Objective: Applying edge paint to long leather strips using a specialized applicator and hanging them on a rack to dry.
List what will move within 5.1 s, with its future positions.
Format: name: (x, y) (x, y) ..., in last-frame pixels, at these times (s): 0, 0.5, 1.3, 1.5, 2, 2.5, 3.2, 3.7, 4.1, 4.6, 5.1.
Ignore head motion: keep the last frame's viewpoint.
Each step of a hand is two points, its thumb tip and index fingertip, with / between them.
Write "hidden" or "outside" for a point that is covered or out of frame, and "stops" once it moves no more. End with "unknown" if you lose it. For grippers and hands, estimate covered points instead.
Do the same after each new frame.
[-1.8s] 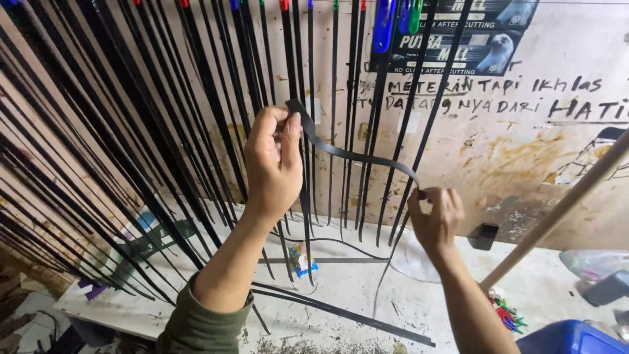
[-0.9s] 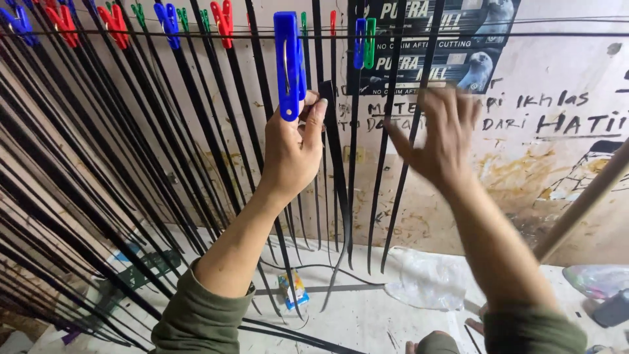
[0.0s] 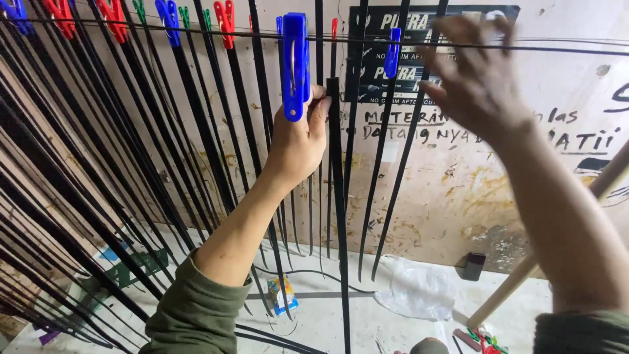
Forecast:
long black leather strip: (341, 216) (327, 209) (329, 187) (335, 191) (333, 199) (312, 191) (303, 185) stops
green clothespin: (431, 56) (479, 56) (479, 56) (479, 56) (479, 56) (479, 56) (479, 56) (479, 56) (479, 56) hidden hidden
small blue clothespin: (393, 53) (372, 18) (346, 41) (346, 41) (347, 42) (328, 37) (304, 37) (303, 41) hidden hidden hidden
left hand: (325, 102)/(327, 97) (332, 94)/(333, 90) (338, 80)/(340, 73) (341, 82)/(342, 68) (339, 71)/(342, 77) (332, 144)/(311, 127) (324, 189)/(300, 167) (324, 192)/(298, 169) (320, 201)/(296, 174) (324, 303)/(323, 285) outside
right hand: (417, 75)/(417, 43) (363, 40)/(367, 6) (351, 16)/(354, 8) (351, 16)/(351, 9) (348, 24)/(354, 16) (344, 9)/(367, 22) (346, 69)/(354, 78) unknown

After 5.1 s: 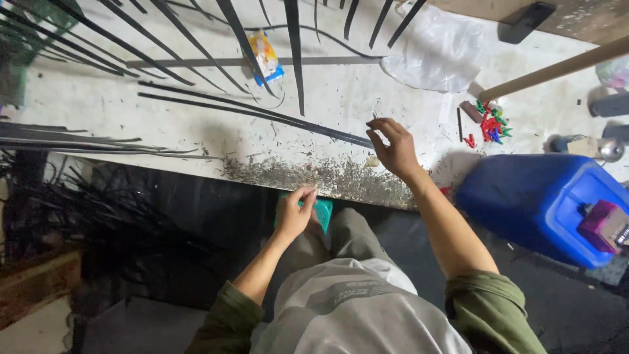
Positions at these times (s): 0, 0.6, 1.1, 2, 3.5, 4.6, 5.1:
long black leather strip: (263, 116) (287, 119) (300, 130) (410, 200) (369, 183) (484, 164) (587, 202)
left hand: (317, 193)/(316, 195) (340, 190)/(337, 191) (363, 200)/(361, 200) (419, 212)/(420, 210) (375, 191)/(373, 194) (457, 148)/(475, 151) (513, 139)/(521, 125)
right hand: (369, 130)/(367, 126) (359, 145)/(358, 140) (362, 157)/(363, 151) (449, 205)/(453, 205) (475, 234)/(476, 225) (563, 253)/(566, 244) outside

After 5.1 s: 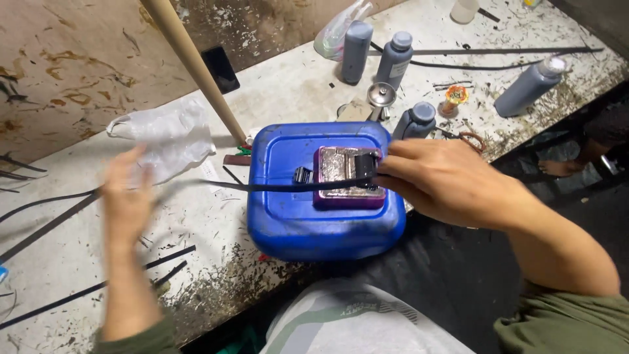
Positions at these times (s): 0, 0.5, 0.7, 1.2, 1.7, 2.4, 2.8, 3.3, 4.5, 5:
long black leather strip: (201, 183) (219, 230) (214, 229) (212, 218) (217, 210) (252, 187) (255, 169) (260, 163) (273, 169) (275, 167)
left hand: (155, 171)/(150, 151) (326, 163)/(328, 161) (321, 160)/(323, 161) (312, 159)/(316, 160) (312, 161)/(317, 160) (339, 165)/(349, 158) (343, 166)/(352, 167) (347, 169)/(359, 167) (348, 169)/(364, 157) (352, 169)/(366, 165)
right hand: (380, 184)/(389, 176) (374, 163)/(367, 162) (371, 162)/(367, 163) (359, 159)/(361, 157) (359, 162)/(362, 160) (394, 166)/(397, 164) (407, 167)/(407, 164) (372, 161)/(374, 161) (434, 168)/(438, 165) (380, 159)/(383, 163)

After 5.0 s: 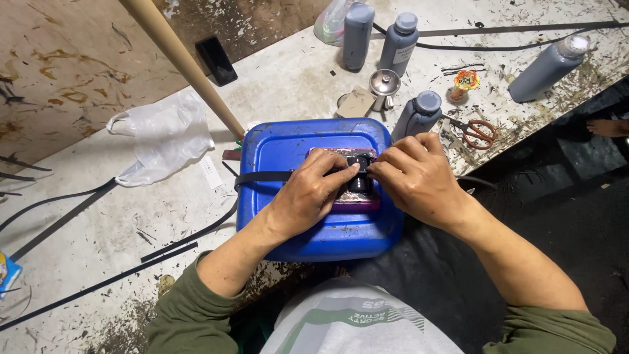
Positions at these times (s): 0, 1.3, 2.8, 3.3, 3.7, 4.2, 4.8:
long black leather strip: (260, 177) (281, 171) (393, 178) (361, 177) (368, 176) (418, 179) (451, 184)
right hand: (372, 166)/(375, 169) (426, 179)/(430, 166) (473, 185)/(478, 186) (367, 174)/(368, 171) (378, 170)/(381, 174) (432, 176)/(437, 178) (483, 186)/(489, 190)

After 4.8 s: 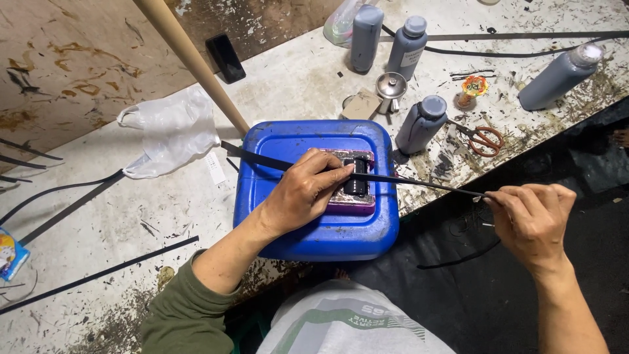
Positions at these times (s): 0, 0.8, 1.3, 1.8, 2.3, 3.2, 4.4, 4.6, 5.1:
long black leather strip: (452, 189) (361, 174) (412, 180) (453, 189) (389, 176) (368, 178) (423, 186) (428, 187) (446, 187)
left hand: (344, 178)/(353, 166) (341, 178)/(356, 172) (340, 178)/(354, 170) (340, 177)/(351, 165) (339, 177)/(354, 170) (341, 179)/(355, 172) (338, 188)/(362, 171) (345, 201)/(371, 171) (361, 221)/(386, 176)
right hand: (485, 192)/(492, 196) (368, 171)/(371, 173) (426, 180)/(427, 176) (480, 194)/(487, 194) (418, 186)/(415, 171) (376, 175)/(380, 173) (441, 186)/(451, 186) (449, 186)/(459, 187) (469, 186)/(479, 188)

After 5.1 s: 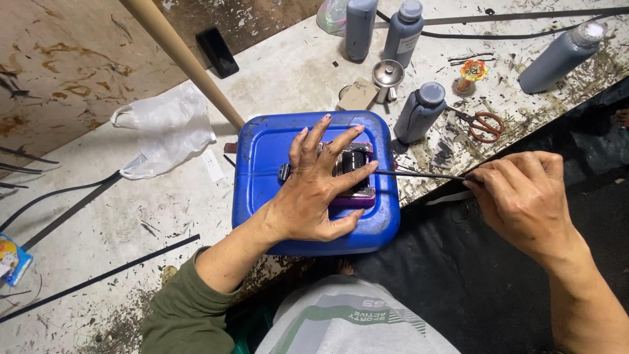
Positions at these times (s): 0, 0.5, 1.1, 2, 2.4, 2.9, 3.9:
long black leather strip: (442, 177) (457, 180) (430, 232) outside outside outside outside
left hand: (357, 215)/(381, 168) (366, 221)/(385, 168) (348, 244)/(342, 251) outside outside outside unknown
right hand: (466, 175)/(476, 177) (475, 183)/(484, 182) (442, 237)/(449, 238) outside outside outside outside

